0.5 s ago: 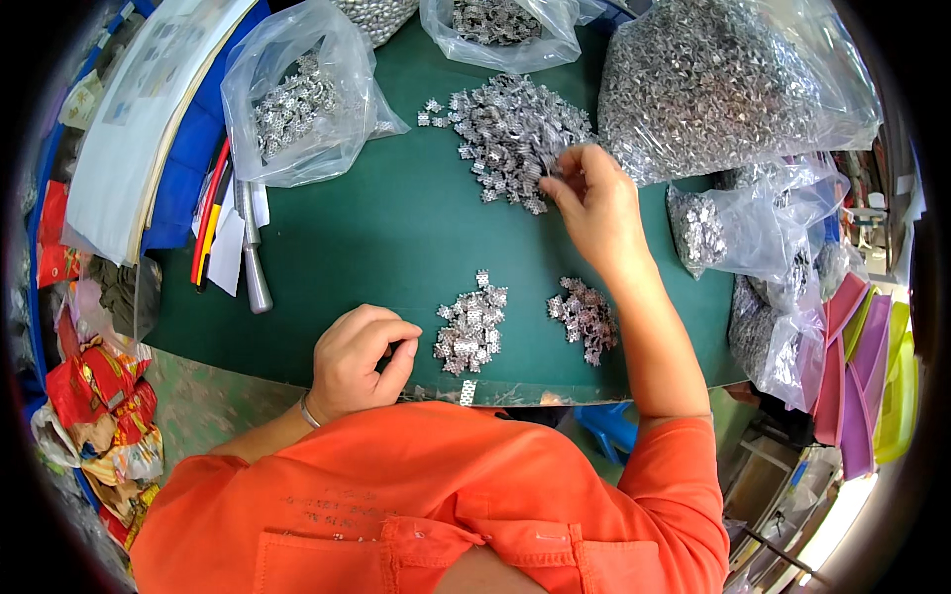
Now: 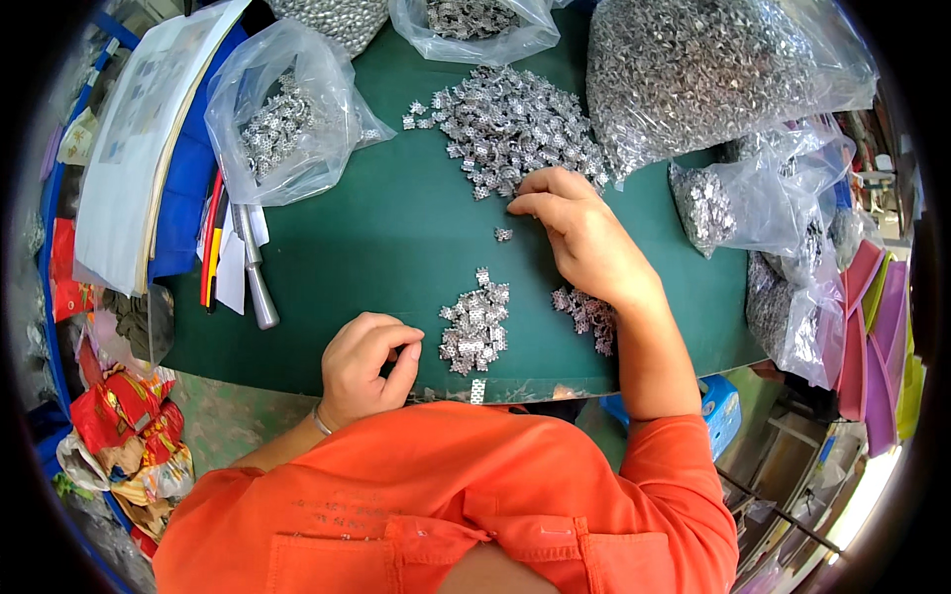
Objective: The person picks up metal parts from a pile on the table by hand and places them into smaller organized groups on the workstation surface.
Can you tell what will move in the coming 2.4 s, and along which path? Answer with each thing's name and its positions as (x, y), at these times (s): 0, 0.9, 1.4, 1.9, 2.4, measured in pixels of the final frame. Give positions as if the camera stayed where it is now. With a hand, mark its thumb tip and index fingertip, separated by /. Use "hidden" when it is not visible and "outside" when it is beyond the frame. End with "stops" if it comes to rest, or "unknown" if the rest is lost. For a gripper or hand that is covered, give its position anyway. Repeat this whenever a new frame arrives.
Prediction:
right hand: (558, 212)/(528, 194) (547, 236)/(544, 229) (552, 240)/(552, 227) stops

